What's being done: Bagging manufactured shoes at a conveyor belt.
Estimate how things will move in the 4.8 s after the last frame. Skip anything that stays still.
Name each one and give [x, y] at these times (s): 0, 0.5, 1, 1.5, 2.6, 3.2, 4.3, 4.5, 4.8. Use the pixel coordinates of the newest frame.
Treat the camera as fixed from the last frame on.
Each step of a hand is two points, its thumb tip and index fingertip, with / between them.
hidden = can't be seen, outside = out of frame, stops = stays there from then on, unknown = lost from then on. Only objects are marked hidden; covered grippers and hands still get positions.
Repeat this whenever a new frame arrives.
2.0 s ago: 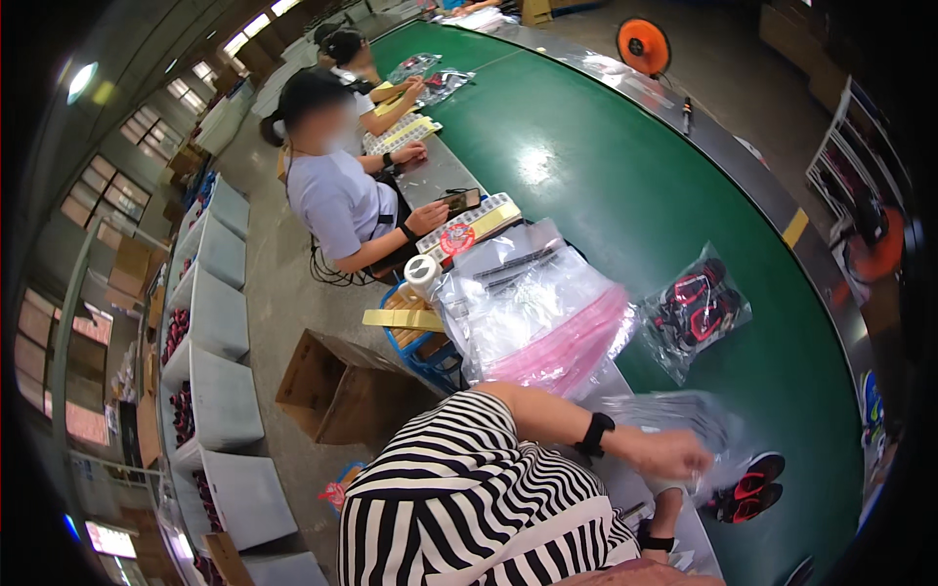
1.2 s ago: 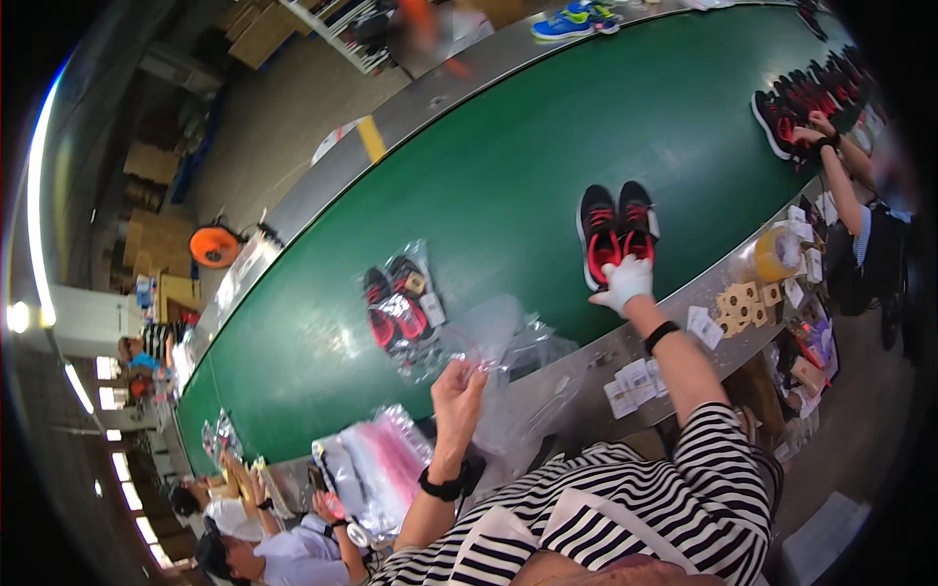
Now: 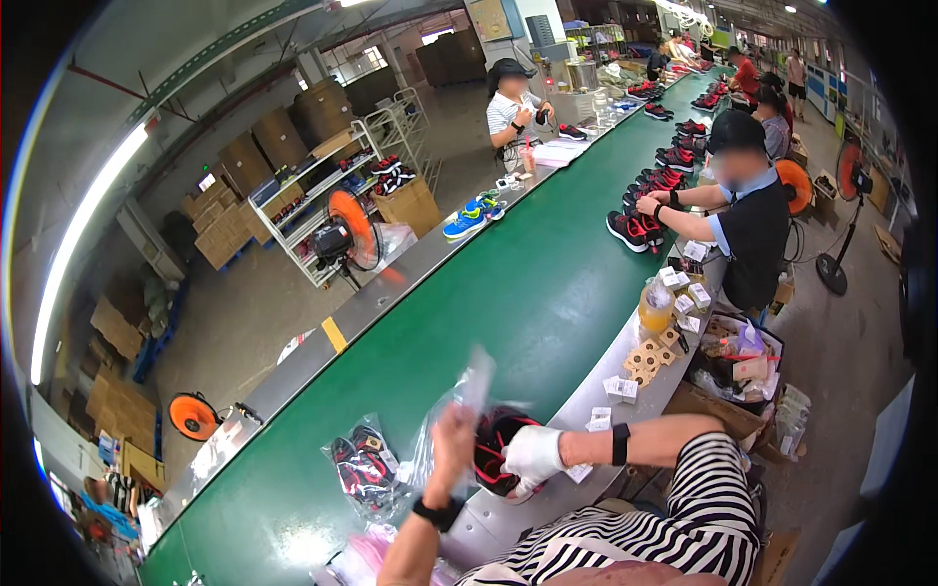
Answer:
black and red sneaker pair: [500, 447] [485, 515] [475, 470] [479, 456] [380, 447] stops
bunch of clear plastic bags: [451, 425] [473, 453] [477, 444] [479, 442] [471, 479] [480, 443] [499, 490] [504, 491] [511, 491]
left hand: [472, 414]/[471, 419] [499, 424]/[500, 420] [503, 477]/[504, 471] [488, 473]/[493, 467] [438, 459]/[440, 458] [479, 464]/[480, 462] [508, 521]/[509, 520] [514, 530]/[515, 530] [524, 530]/[526, 528]
right hand: [513, 494]/[522, 473] [527, 541]/[521, 516] [485, 493]/[475, 478] [486, 501]/[483, 494] [461, 474]/[461, 480] [481, 473]/[477, 460] [489, 514]/[487, 507] [535, 524]/[533, 517] [542, 523]/[541, 517]

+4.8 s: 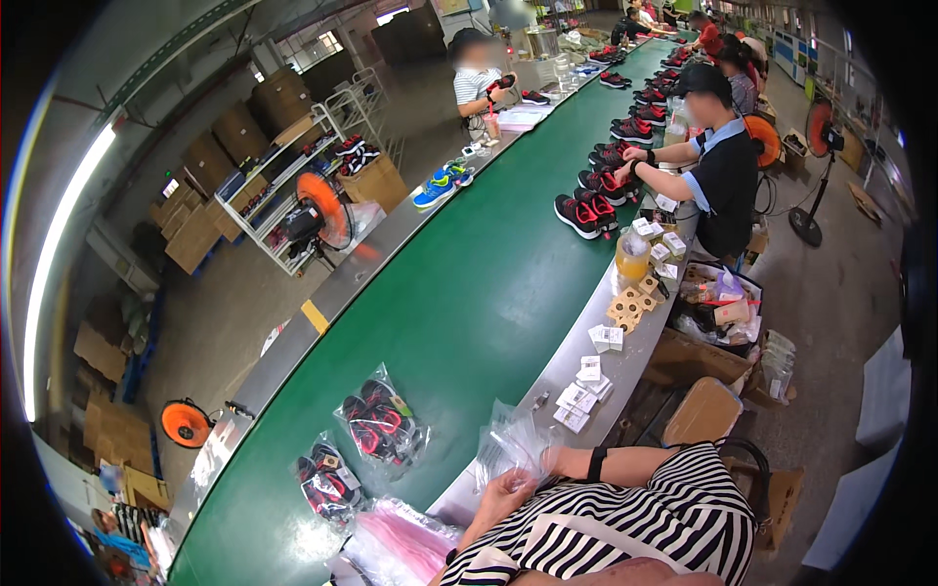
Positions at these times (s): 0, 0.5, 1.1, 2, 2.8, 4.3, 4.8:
bunch of clear plastic bags: [514, 447] [518, 450] [516, 447] [513, 444] [515, 448] [512, 446] [489, 454]
left hand: [533, 483]/[535, 481] [538, 486]/[538, 482] [521, 477]/[524, 477] [527, 481]/[527, 483] [533, 483]/[529, 481] [521, 480]/[518, 480] [482, 469]/[479, 469]
right hand: [549, 477]/[546, 471] [537, 474]/[536, 469] [537, 477]/[538, 473] [544, 479]/[546, 476] [541, 479]/[541, 478] [544, 483]/[543, 479] [506, 481]/[510, 472]

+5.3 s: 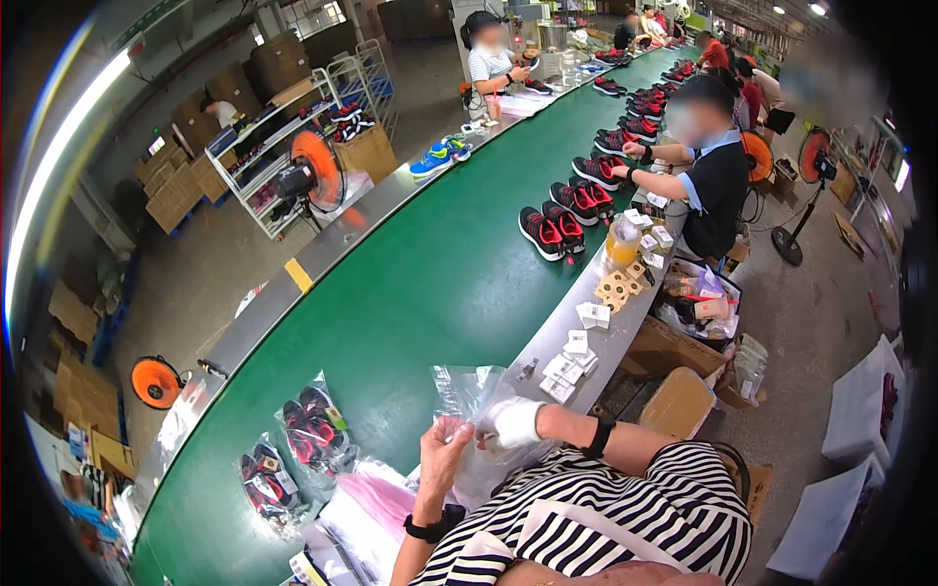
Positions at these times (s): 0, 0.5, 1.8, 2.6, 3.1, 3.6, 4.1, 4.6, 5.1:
black and red sneaker pair: [551, 231] [551, 231] [526, 212] [489, 357] [428, 389] [442, 406] [399, 388] [325, 422] [325, 422]
bunch of clear plastic bags: [476, 418] [471, 413] [462, 299] [440, 321] [420, 395] [449, 382] [390, 392] [384, 436] [435, 382]
left hand: [472, 428]/[469, 426] [424, 410]/[428, 411] [426, 291]/[426, 296] [487, 277]/[488, 275] [490, 379]/[485, 369] [519, 343]/[511, 341] [468, 364]/[461, 354] [368, 385]/[373, 386] [393, 366]/[398, 366]
right hand: [488, 447]/[488, 440] [496, 343]/[491, 338] [596, 215]/[571, 215] [529, 397]/[524, 369] [486, 386]/[476, 368] [484, 401]/[474, 389] [465, 386]/[453, 379] [428, 415]/[422, 410] [495, 327]/[492, 320]

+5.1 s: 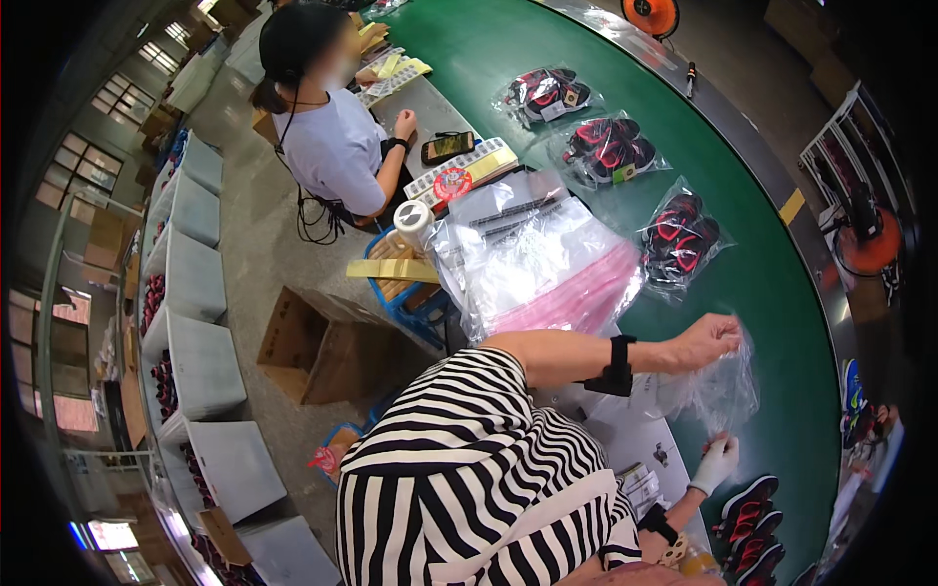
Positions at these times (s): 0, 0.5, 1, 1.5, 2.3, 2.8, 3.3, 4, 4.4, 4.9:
black and red sneaker pair: [749, 511] [749, 511] [749, 511] [749, 511] [739, 483] [731, 477] [720, 432] [673, 398] [708, 393] [682, 437]
bunch of clear plastic bags: [711, 384] [696, 422] [683, 395] [688, 399] [732, 398] [724, 415] [698, 385] [748, 398] [729, 394] [721, 431]
left hand: [740, 346]/[736, 349] [664, 515]/[669, 507] [687, 446]/[691, 443] [683, 405]/[688, 403] [750, 363]/[742, 361] [746, 374]/[738, 372] [742, 338]/[738, 339] [728, 465]/[729, 475] [702, 437]/[705, 437] [738, 432]/[738, 429]
right hand: [716, 435]/[722, 432] [653, 492]/[670, 475] [650, 410]/[657, 392] [646, 414]/[653, 406] [729, 486]/[740, 493] [723, 482]/[725, 491] [718, 510]/[722, 493] [635, 448]/[659, 449] [680, 426]/[693, 426] [633, 413]/[643, 420]

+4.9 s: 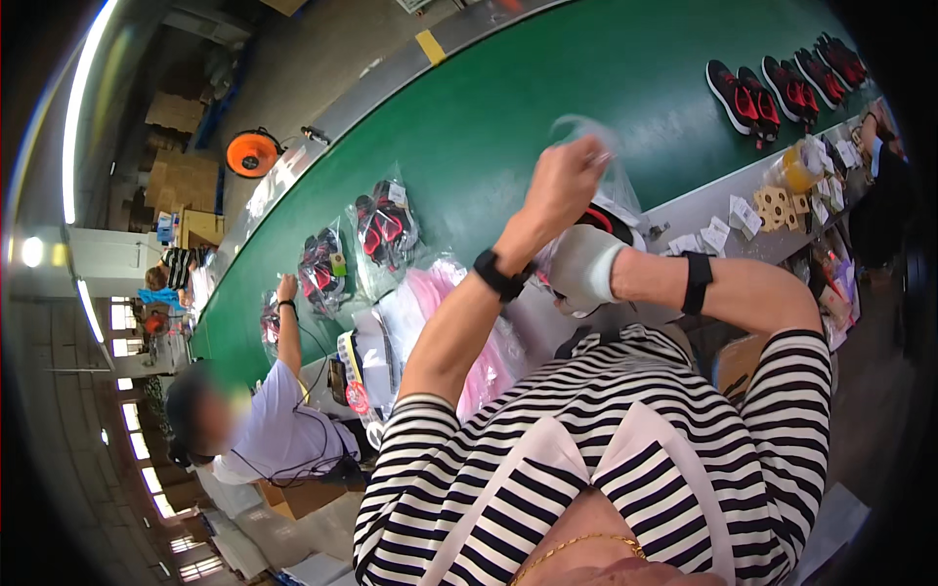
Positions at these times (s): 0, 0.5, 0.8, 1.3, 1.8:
black and red sneaker pair: [604, 234] [569, 225] [518, 166] [467, 157] [467, 157]
bunch of clear plastic bags: [601, 183] [576, 220] [537, 162] [518, 240] [547, 176]
left hand: [604, 160]/[602, 158] [612, 273]/[626, 262] [559, 219]/[553, 209] [509, 192]/[511, 195] [492, 164]/[497, 171]
right hand: [565, 294]/[580, 279] [596, 225]/[582, 205] [512, 210]/[509, 194] [535, 236]/[542, 249] [612, 206]/[624, 179]

